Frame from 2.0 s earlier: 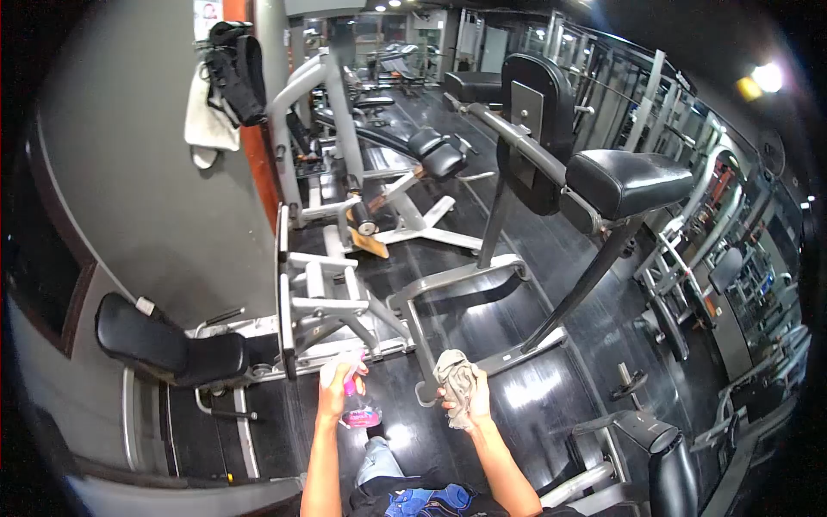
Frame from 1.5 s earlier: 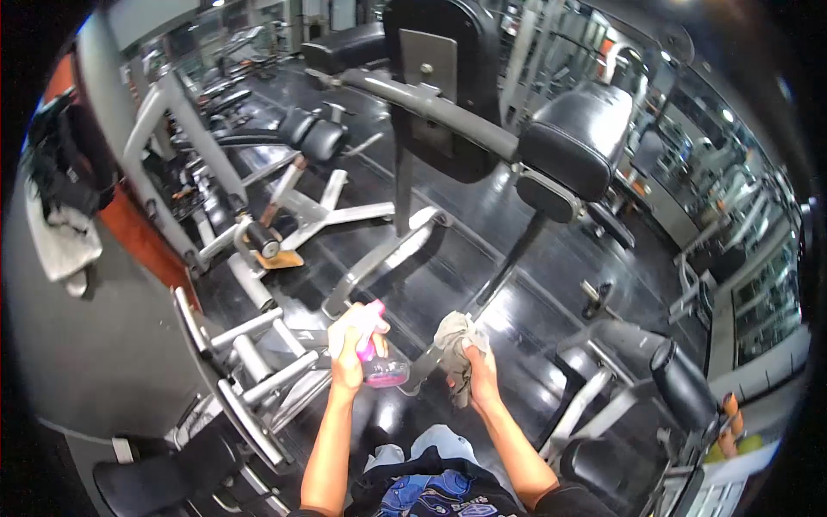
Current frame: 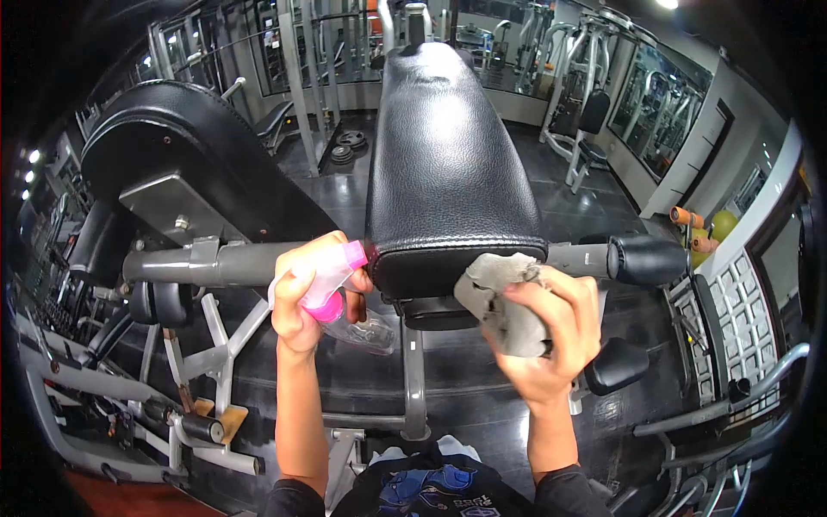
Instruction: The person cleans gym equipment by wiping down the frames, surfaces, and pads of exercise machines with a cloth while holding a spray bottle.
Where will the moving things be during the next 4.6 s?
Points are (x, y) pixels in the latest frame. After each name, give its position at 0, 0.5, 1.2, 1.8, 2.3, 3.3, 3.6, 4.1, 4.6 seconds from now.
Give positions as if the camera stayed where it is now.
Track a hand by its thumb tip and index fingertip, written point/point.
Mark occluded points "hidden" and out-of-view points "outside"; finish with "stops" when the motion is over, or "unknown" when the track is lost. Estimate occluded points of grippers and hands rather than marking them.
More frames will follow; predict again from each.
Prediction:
clear spray bottle with pink nozzle: (336, 308) (325, 293) (323, 297) (330, 302) (329, 300) (339, 315) (343, 310) (313, 310) (305, 312)
grey cleaning cloth: (504, 301) (497, 303) (505, 299) (457, 317) (477, 320) (519, 329) (463, 351) (421, 371) (474, 357)
left hand: (297, 271)/(357, 278) (292, 252)/(351, 275) (312, 266)/(356, 281) (315, 272)/(361, 286) (299, 268)/(358, 283) (313, 286)/(359, 281) (314, 289)/(360, 284) (277, 268)/(340, 287) (289, 282)/(345, 295)
right hand: (497, 324)/(506, 284) (483, 318)/(506, 293) (472, 297)/(519, 283) (435, 329)/(456, 300) (458, 334)/(490, 297) (509, 317)/(535, 295) (480, 334)/(473, 327) (391, 379)/(433, 347) (451, 359)/(486, 354)

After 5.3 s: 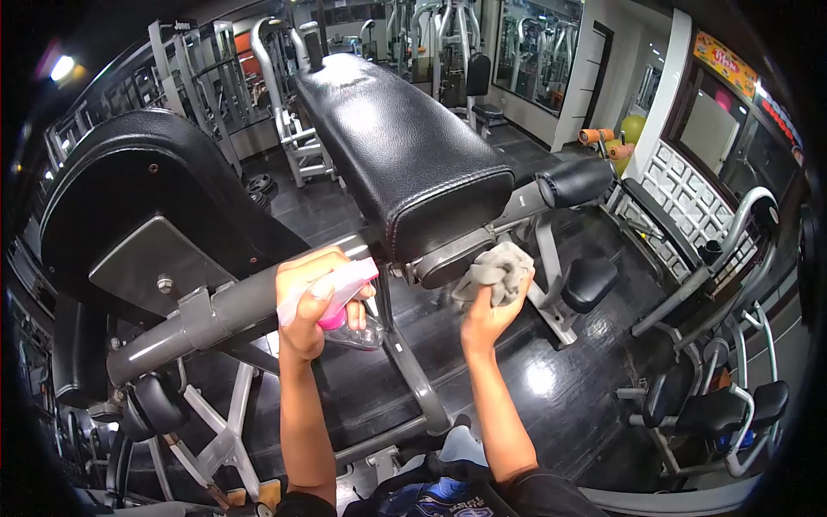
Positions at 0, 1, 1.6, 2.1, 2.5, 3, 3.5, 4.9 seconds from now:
clear spray bottle with pink nozzle: (339, 311) (293, 391) (300, 464) (287, 449) (236, 397) (195, 351) (165, 363) (187, 371)
grey cleaning cloth: (496, 274) (385, 330) (328, 335) (302, 329) (310, 329) (336, 297) (303, 276) (292, 288)
left hand: (321, 282)/(362, 287) (264, 365)/(304, 366) (266, 444)/(294, 429) (251, 414)/(281, 408) (223, 340)/(243, 351) (210, 307)/(219, 321) (165, 315)/(191, 345) (164, 319)/(200, 334)
right hand: (473, 281)/(502, 266) (370, 355)/(379, 316) (332, 359)/(320, 321) (307, 348)/(295, 311) (308, 352)/(301, 317) (333, 317)/(340, 271) (298, 288)/(313, 260) (296, 305)/(301, 272)

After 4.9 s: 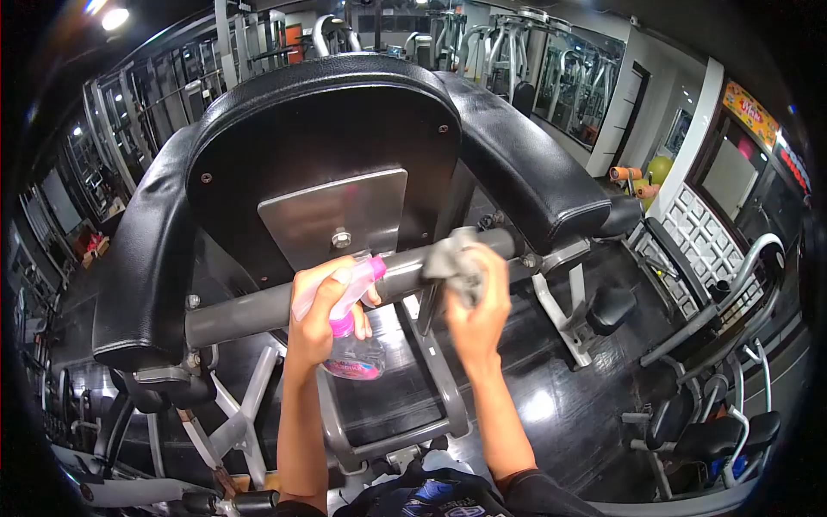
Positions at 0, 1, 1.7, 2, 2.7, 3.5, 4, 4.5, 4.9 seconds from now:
clear spray bottle with pink nozzle: (349, 330) (349, 333) (298, 379) (306, 370) (272, 360) (279, 367) (277, 375) (307, 348) (302, 284)
grey cleaning cloth: (455, 264) (481, 293) (425, 316) (414, 329) (334, 292) (371, 330) (357, 348) (432, 323) (479, 248)
left hand: (341, 272)/(368, 293) (334, 295)/(362, 304) (267, 339)/(302, 345) (292, 322)/(320, 335) (253, 302)/(282, 322) (255, 314)/(289, 330) (255, 310)/(288, 329) (303, 284)/(328, 295) (280, 188)/(324, 212)
right hand: (452, 279)/(472, 251) (500, 280)/(490, 272) (451, 289)/(430, 291) (417, 315)/(416, 300) (347, 311)/(349, 275) (365, 328)/(376, 309) (355, 321)/(340, 321) (450, 321)/(434, 286) (450, 270)/(488, 226)

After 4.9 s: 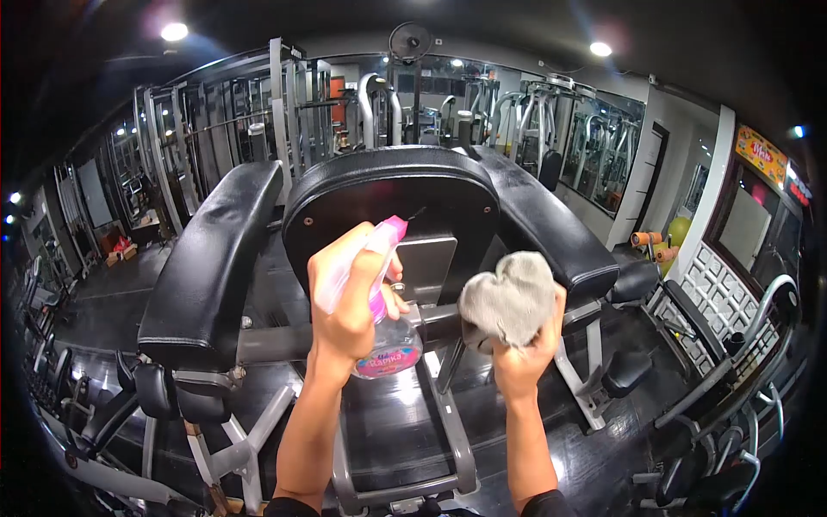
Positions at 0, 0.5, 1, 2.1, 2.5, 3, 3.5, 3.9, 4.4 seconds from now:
clear spray bottle with pink nozzle: (380, 313) (308, 354) (301, 365) (297, 364) (292, 373) (288, 376) (296, 376) stops
grey cleaning cloth: (508, 301) (387, 234) (353, 225) (376, 230) (304, 278) (319, 309) (345, 312) (349, 320) (351, 317)
left hand: (375, 241)/(400, 263) (269, 300)/(315, 312) (262, 314)/(309, 330) (251, 317)/(299, 330) (237, 333)/(286, 341) (230, 334)/(281, 355) (249, 337)/(299, 349) (253, 340)/(301, 350) (262, 340)/(308, 350)
right hand: (485, 317)/(516, 284) (393, 262)/(408, 234) (361, 258)/(378, 232) (373, 261)/(384, 233) (331, 288)/(322, 275) (347, 314)/(337, 305) (375, 312)/(358, 302) (389, 318)/(369, 308) (386, 325)/(368, 310)

